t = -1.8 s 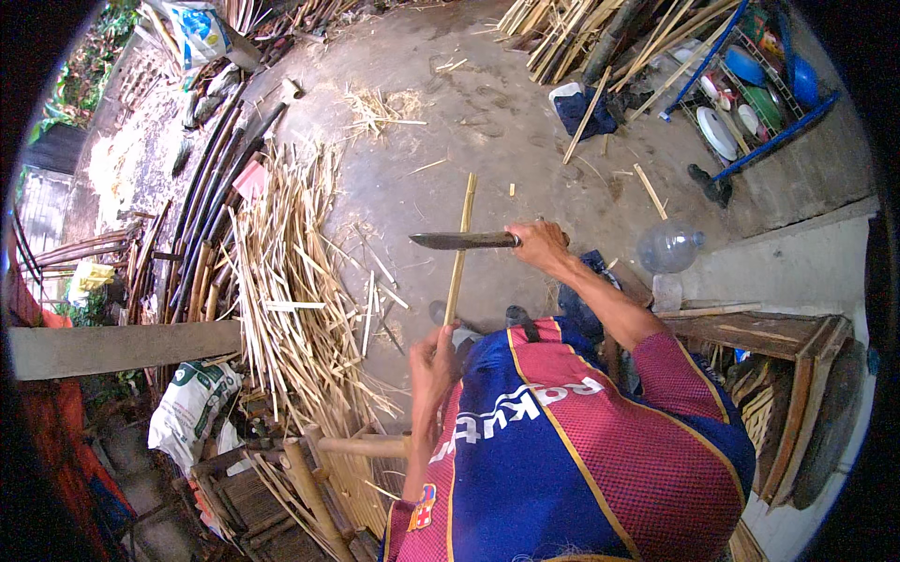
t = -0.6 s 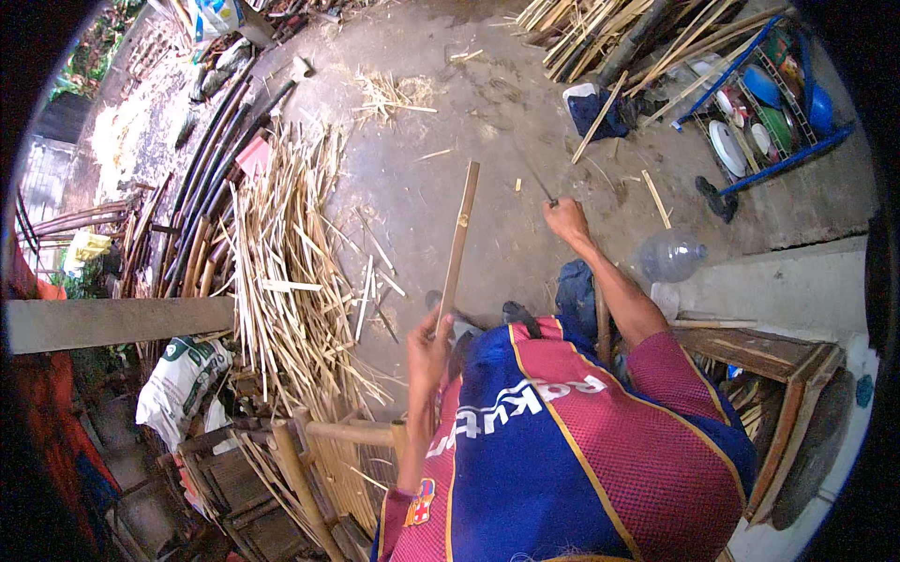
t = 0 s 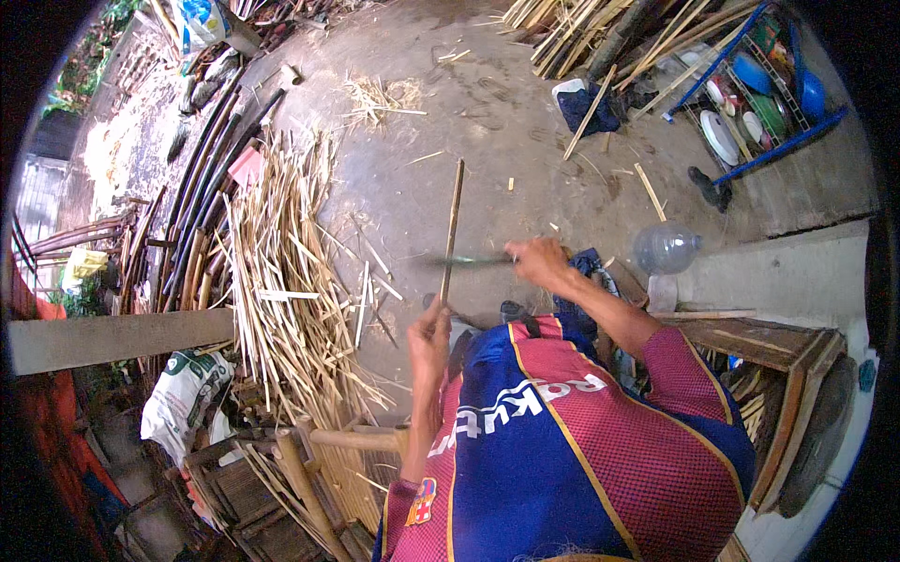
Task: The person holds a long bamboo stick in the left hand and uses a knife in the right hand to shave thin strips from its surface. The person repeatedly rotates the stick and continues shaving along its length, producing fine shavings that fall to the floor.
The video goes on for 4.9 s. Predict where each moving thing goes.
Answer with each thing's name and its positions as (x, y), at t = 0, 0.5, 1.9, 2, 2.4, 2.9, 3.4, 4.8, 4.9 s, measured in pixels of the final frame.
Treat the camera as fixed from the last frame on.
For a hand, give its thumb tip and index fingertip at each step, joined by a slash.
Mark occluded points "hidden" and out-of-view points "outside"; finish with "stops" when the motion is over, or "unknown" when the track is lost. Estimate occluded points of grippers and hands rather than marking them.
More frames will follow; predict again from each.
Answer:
flat bamboo stick: (451, 239) (452, 247) (461, 255) (462, 251) (467, 260) (391, 224) (429, 206) (426, 246) (429, 242)
long knife with wooden handle: (489, 260) (519, 197) (503, 194) (500, 193) (493, 198) (476, 246) (444, 251) (489, 201) (463, 249)
left hand: (449, 311)/(444, 295) (447, 323)/(443, 307) (452, 319)/(443, 309) (452, 318)/(441, 305) (441, 305)/(425, 287) (436, 254)/(445, 250) (444, 270)/(450, 272) (442, 314)/(426, 296) (444, 308)/(429, 293)
right hand: (517, 263)/(514, 252) (531, 217)/(541, 221) (509, 214)/(512, 212) (501, 214)/(502, 209) (490, 222)/(504, 228) (464, 252)/(461, 265) (471, 260)/(481, 258) (506, 221)/(513, 222) (490, 261)/(491, 257)

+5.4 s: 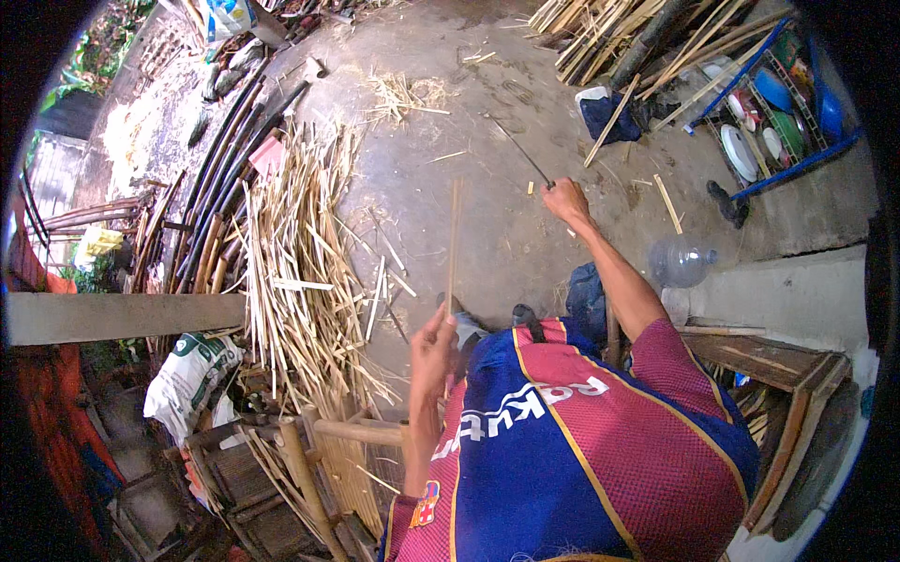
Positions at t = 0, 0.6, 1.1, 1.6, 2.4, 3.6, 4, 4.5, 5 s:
flat bamboo stick: (453, 253) (452, 244) (412, 274) (437, 227) (457, 234) (467, 241) (449, 229) (461, 247) (452, 232)
long knife with wooden handle: (534, 166) (477, 230) (593, 214) (568, 263) (562, 187) (553, 198) (479, 278) (553, 200) (484, 256)
left hand: (453, 318)/(453, 305) (449, 298)/(461, 290) (428, 335)/(422, 321) (449, 286)/(435, 271) (459, 298)/(450, 289) (456, 311)/(445, 296) (448, 295)/(437, 284) (454, 307)/(446, 291) (443, 301)/(438, 283)
right hand: (541, 191)/(552, 198) (501, 240)/(494, 230) (585, 226)/(590, 240) (575, 283)/(583, 292) (553, 192)/(567, 217) (544, 196)/(556, 223) (499, 281)/(520, 280) (543, 203)/(554, 229) (500, 261)/(524, 262)

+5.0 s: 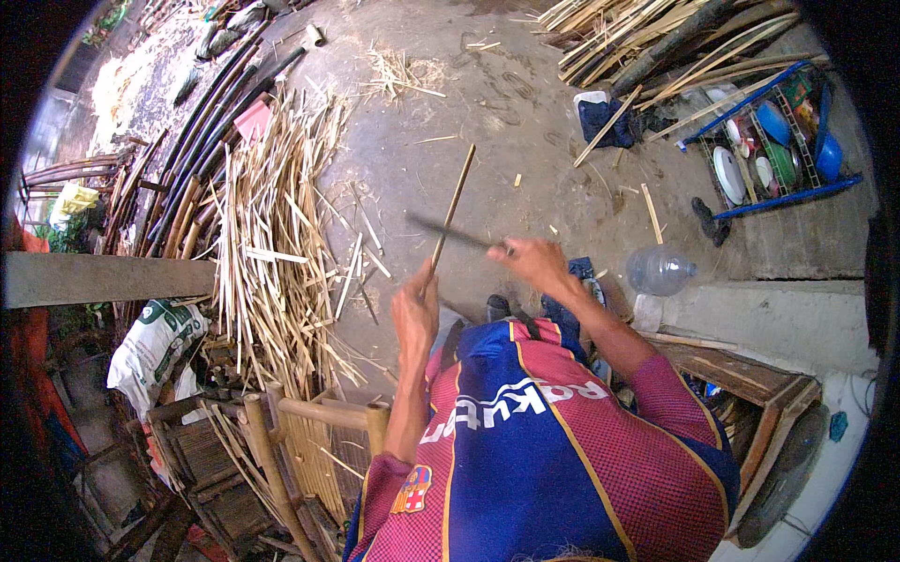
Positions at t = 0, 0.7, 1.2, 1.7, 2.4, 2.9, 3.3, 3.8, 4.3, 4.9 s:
flat bamboo stick: (450, 214) (475, 250) (398, 208) (442, 201) (441, 214) (455, 228) (464, 220) (480, 224) (463, 215) (456, 222)
long knife with wooden handle: (478, 242) (489, 206) (483, 234) (472, 250) (460, 266) (522, 200) (499, 224) (574, 199) (485, 259) (488, 246)
left hand: (433, 283)/(429, 265) (443, 299)/(433, 276) (458, 243)/(459, 236) (444, 261)/(445, 261) (445, 274)/(438, 259) (449, 291)/(441, 268) (445, 285)/(444, 260) (448, 291)/(445, 269) (451, 274)/(438, 266) (449, 281)/(440, 274)
right hand: (495, 249)/(517, 253) (491, 227)/(504, 223) (472, 239)/(474, 254) (505, 251)/(511, 246) (491, 274)/(494, 269) (531, 223)/(538, 228) (527, 242)/(524, 233) (559, 206)/(562, 216) (518, 258)/(515, 250) (526, 237)/(523, 231)

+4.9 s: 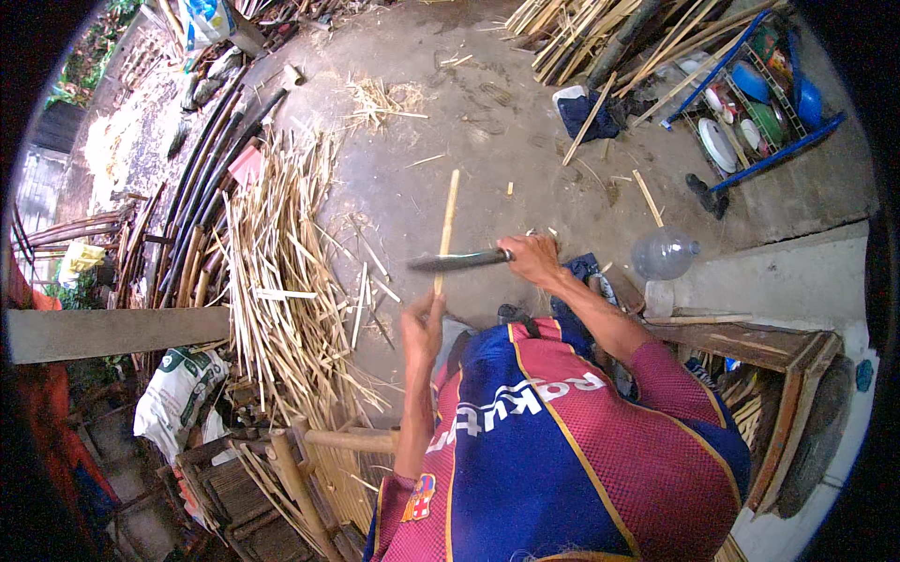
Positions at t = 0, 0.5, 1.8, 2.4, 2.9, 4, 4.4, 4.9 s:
flat bamboo stick: (446, 239) (451, 250) (448, 254) (452, 257) (454, 254) (421, 237) (431, 245) (443, 240)
long knife with wooden handle: (482, 257) (555, 201) (532, 194) (514, 207) (497, 244) (506, 231) (472, 247) (510, 214)
left hand: (446, 297)/(438, 291) (446, 313)/(437, 300) (444, 317)/(442, 307) (444, 314)/(442, 309) (443, 314)/(441, 308) (428, 302)/(413, 296) (436, 301)/(420, 295) (437, 309)/(423, 297)
right hand: (518, 243)/(515, 238) (541, 214)/(549, 223) (541, 219)/(550, 224) (528, 237)/(526, 228) (523, 244)/(528, 236) (514, 254)/(520, 255) (501, 267)/(500, 262) (518, 238)/(524, 240)

